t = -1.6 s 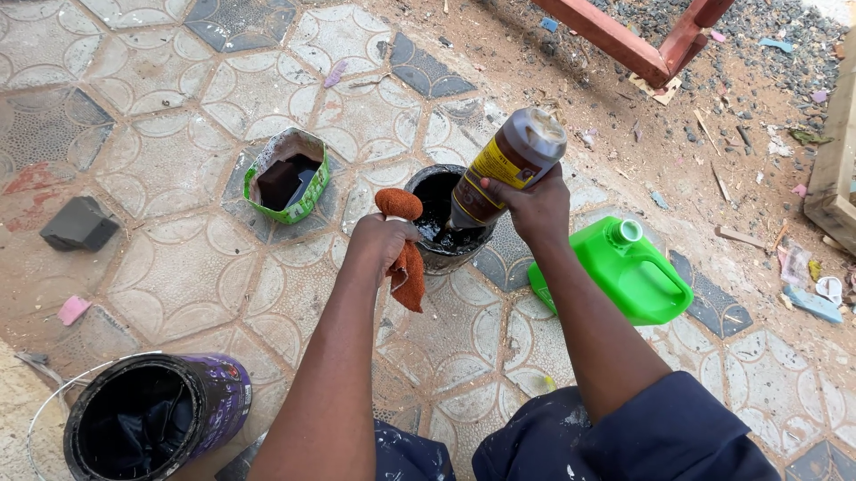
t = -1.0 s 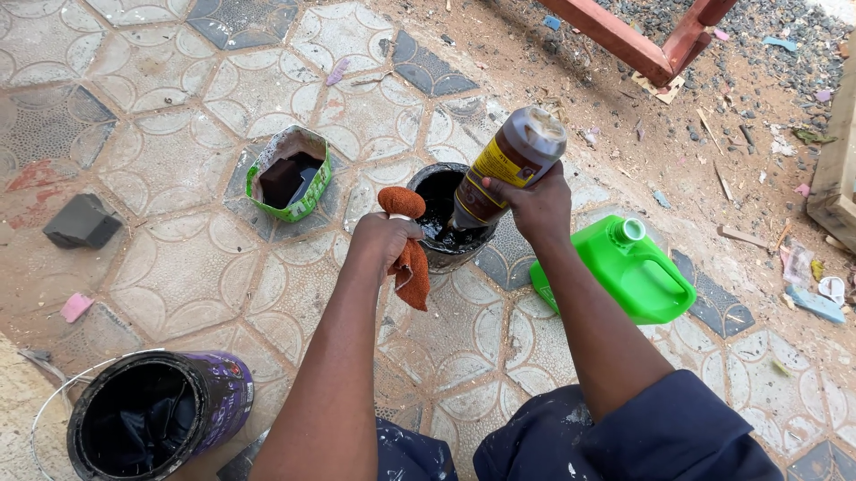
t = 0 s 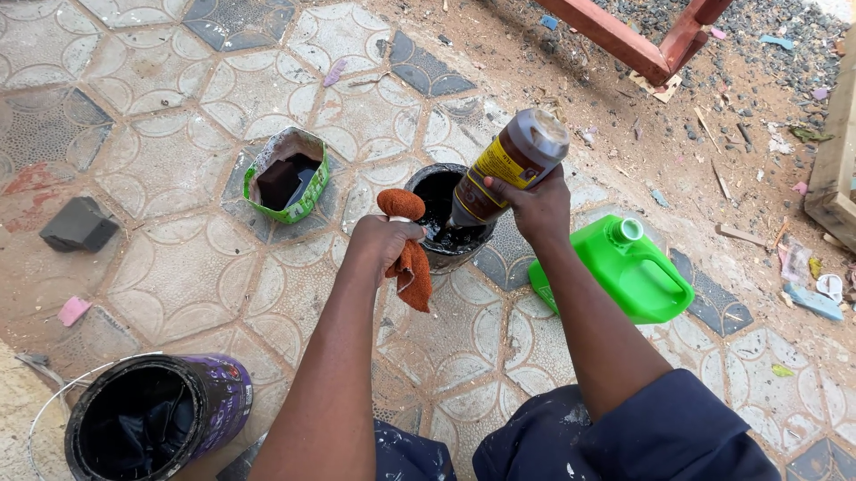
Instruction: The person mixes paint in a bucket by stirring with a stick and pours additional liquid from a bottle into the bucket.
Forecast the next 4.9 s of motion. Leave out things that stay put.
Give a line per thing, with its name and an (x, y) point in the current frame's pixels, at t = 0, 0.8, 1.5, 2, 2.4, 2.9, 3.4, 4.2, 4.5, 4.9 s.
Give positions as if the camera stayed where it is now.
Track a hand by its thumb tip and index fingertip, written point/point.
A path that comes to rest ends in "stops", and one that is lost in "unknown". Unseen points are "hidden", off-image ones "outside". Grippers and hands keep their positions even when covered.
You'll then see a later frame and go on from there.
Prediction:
brown bottle with yellow label: (508, 168) (512, 168) (509, 170) (509, 171) (507, 178) (507, 178) (505, 176) (515, 195) (506, 193) (505, 188)
orange cloth rag: (408, 246) (409, 249) (410, 249) (410, 251) (406, 243) (411, 242) (406, 234) (405, 223) (411, 212) (410, 212)
left hand: (424, 237)/(408, 234) (421, 243)/(410, 233) (421, 243)/(411, 232) (423, 245)/(412, 237) (427, 233)/(411, 226) (428, 237)/(415, 225) (422, 234)/(402, 216) (425, 221)/(407, 202) (432, 213)/(415, 191) (433, 211)/(415, 192)
right hand: (481, 181)/(525, 165) (485, 182)/(529, 164) (486, 186)/(524, 166) (488, 187)/(526, 169) (485, 193)/(525, 175) (483, 189)/(523, 176) (483, 191)/(524, 171) (527, 175)/(513, 201) (525, 174)/(507, 203) (527, 168)/(507, 191)

